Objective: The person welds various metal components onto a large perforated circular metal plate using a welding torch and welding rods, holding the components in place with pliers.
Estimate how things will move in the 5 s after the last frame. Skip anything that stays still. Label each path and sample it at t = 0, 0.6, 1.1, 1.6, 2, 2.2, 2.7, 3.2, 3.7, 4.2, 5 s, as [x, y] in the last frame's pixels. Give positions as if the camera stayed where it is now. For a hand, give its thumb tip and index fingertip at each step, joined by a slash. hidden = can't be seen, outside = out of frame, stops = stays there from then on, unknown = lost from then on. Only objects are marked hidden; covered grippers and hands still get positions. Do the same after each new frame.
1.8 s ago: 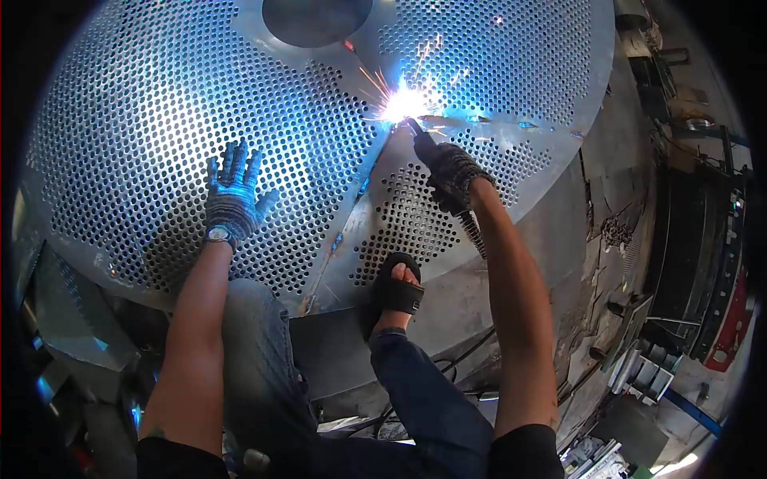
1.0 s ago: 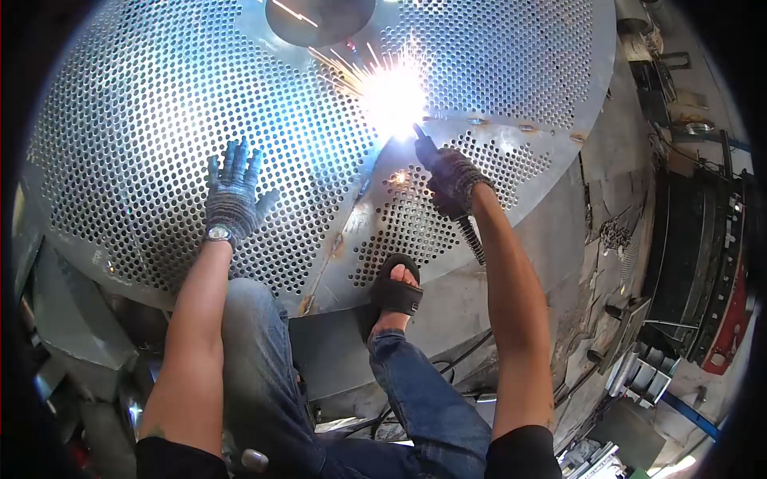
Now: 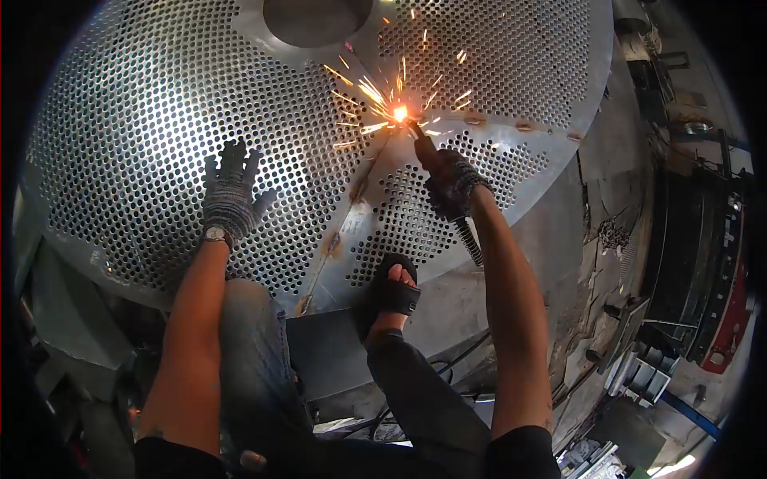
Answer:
right hand: [417, 147]/[427, 175] [419, 148]/[425, 174] [418, 145]/[425, 174] [421, 137]/[428, 184] [419, 150]/[428, 170] [415, 144]/[424, 173] [426, 148]/[431, 175] [420, 151]/[424, 158] [416, 149]/[429, 170] [420, 147]/[428, 175] [422, 148]/[431, 177]

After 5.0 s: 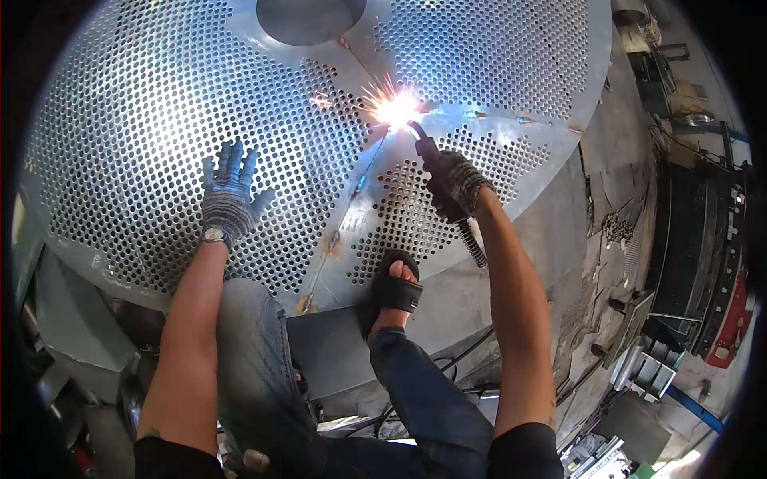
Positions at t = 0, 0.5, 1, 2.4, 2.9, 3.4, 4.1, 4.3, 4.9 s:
welding torch: [436, 164] [459, 161] [565, 246] [470, 277] [466, 275] [461, 274] [463, 272] [464, 272] [478, 269]
right hand: [419, 142]/[429, 172] [452, 134]/[448, 164] [549, 241]/[548, 241] [472, 256]/[457, 275] [471, 259]/[452, 275] [465, 259]/[445, 272] [469, 259]/[446, 274] [471, 259]/[450, 270] [485, 255]/[466, 264]

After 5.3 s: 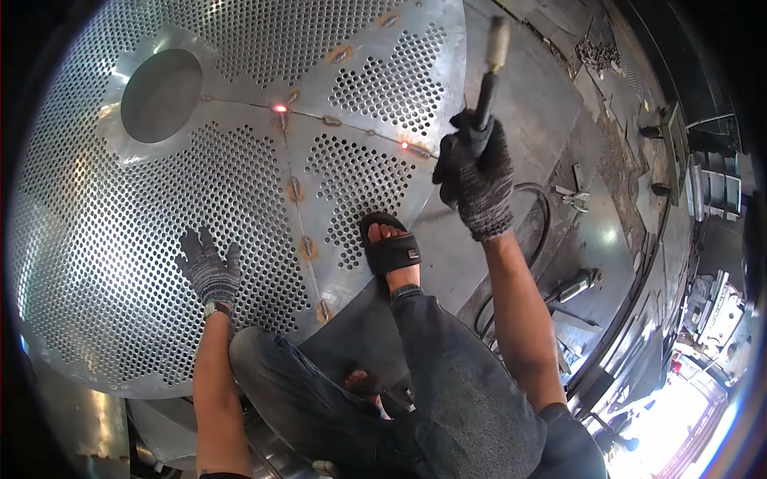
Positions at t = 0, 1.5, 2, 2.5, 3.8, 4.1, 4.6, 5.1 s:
welding torch: [479, 132] [331, 180] [293, 219] [277, 205] [238, 202] [244, 221] [230, 225] [236, 228]
green-handled pliers: [574, 199] [574, 199] [574, 199] [574, 199] [540, 247] [516, 269] [510, 274] [525, 243]
left hand: [232, 244]/[199, 230] [302, 213]/[308, 200] [305, 182]/[310, 180] [251, 179]/[278, 184] [225, 193]/[251, 178] [222, 215]/[245, 194] [215, 228]/[231, 208] [251, 229]/[243, 213]
right hand: [443, 140]/[456, 129] [348, 216]/[354, 190] [519, 280]/[511, 284] [548, 230]/[557, 233] [523, 262]/[534, 244] [501, 276]/[506, 285] [495, 273]/[503, 278] [508, 253]/[507, 255]

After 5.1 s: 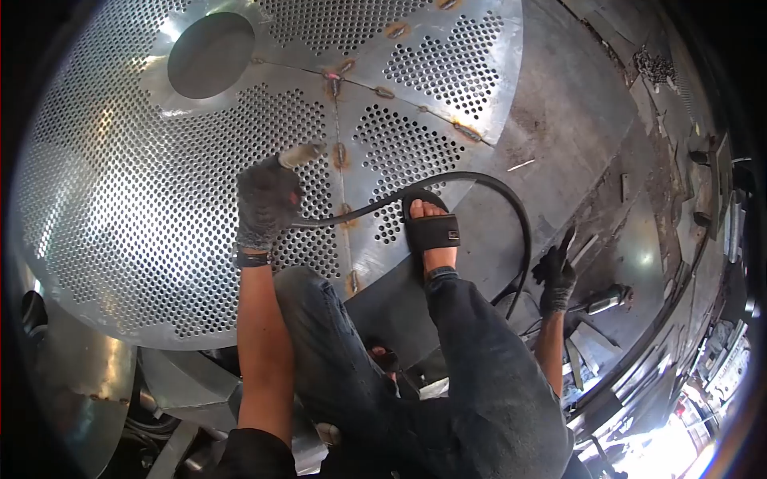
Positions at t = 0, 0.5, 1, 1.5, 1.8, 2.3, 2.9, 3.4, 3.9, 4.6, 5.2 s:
welding torch: [276, 186] [297, 196] [298, 194] [299, 185] [292, 182] [295, 174] [283, 166] [334, 148] [729, 191] [387, 111] [409, 101]
green-handled pliers: [564, 245] [405, 173] [389, 154] [383, 148] [381, 142] [375, 122] [395, 132] [402, 140] stops
left hand: [290, 189]/[284, 172] [299, 183]/[308, 191] [294, 177]/[306, 171] [299, 174]/[308, 162] [281, 157]/[300, 159] [303, 165]/[311, 178] [311, 167]/[300, 170] [295, 179]/[312, 135] [237, 207]/[213, 195] [245, 245]/[224, 227] [246, 245]/[223, 228]
right hand: [547, 252]/[546, 254] [450, 206]/[440, 169] [435, 178]/[426, 135] [413, 181]/[400, 156] [401, 189]/[385, 171] [404, 165]/[392, 130] [382, 173]/[397, 138] [302, 219]/[326, 156] [678, 131]/[663, 109] [385, 135]/[369, 107] [386, 111]/[408, 115]

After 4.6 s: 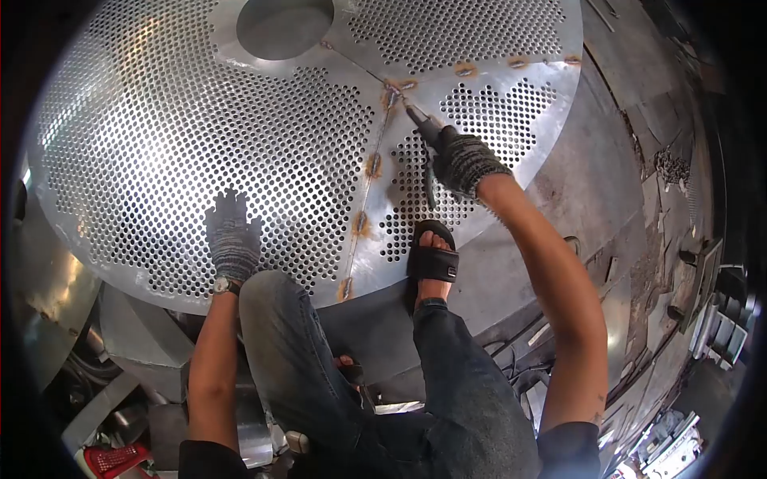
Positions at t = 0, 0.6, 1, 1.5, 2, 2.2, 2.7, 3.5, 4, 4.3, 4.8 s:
welding torch: [441, 141] [465, 140] [472, 152] [471, 158] [467, 154] [471, 156] [476, 150] [474, 157] [475, 159] [478, 156] [474, 161]
right hand: [432, 163]/[425, 132] [443, 141]/[458, 152] [454, 153]/[469, 169] [458, 159]/[461, 145] [470, 173]/[453, 132] [463, 161]/[476, 160] [465, 157]/[470, 162] [454, 158]/[468, 176] [452, 163]/[463, 178] [454, 157]/[468, 176] [450, 161]/[458, 161]

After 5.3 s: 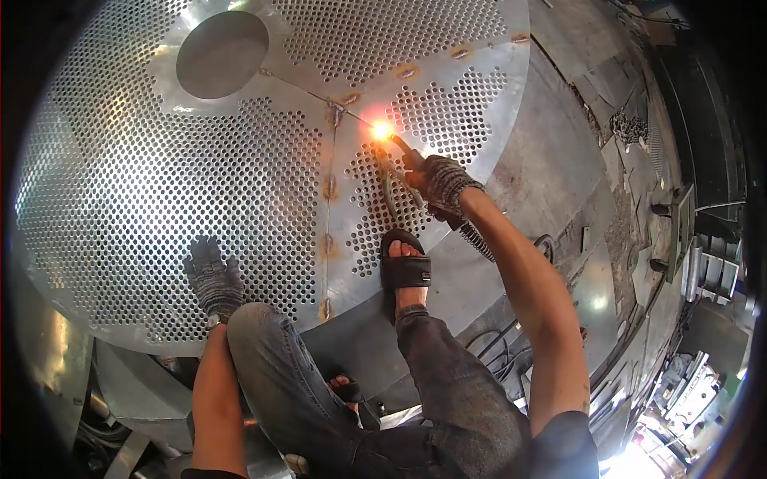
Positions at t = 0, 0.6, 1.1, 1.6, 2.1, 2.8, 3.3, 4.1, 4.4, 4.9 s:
welding torch: [424, 171] [425, 172] [429, 175] [417, 178] [331, 215] [302, 229] [301, 227] [297, 247] [282, 225] [320, 215]
green-handled pliers: [394, 182] [394, 182] [394, 182] [394, 182] [394, 182] [380, 189] [398, 166] [407, 162] hidden hidden
left hand: [228, 258]/[209, 239] [228, 258]/[209, 239] [233, 261]/[209, 240] [232, 265]/[209, 243] [325, 224]/[332, 210] [296, 207]/[310, 207] [272, 209]/[312, 220] [281, 219]/[313, 222] [299, 223]/[289, 195] [294, 192]/[330, 195]
right hand: [402, 177]/[419, 184] [407, 179]/[418, 186] [408, 175]/[423, 192] [418, 209]/[400, 180] [336, 230]/[342, 209] [383, 213]/[382, 177] [393, 200]/[408, 186] [436, 189]/[420, 164] [402, 187]/[405, 176] [408, 184]/[401, 156]

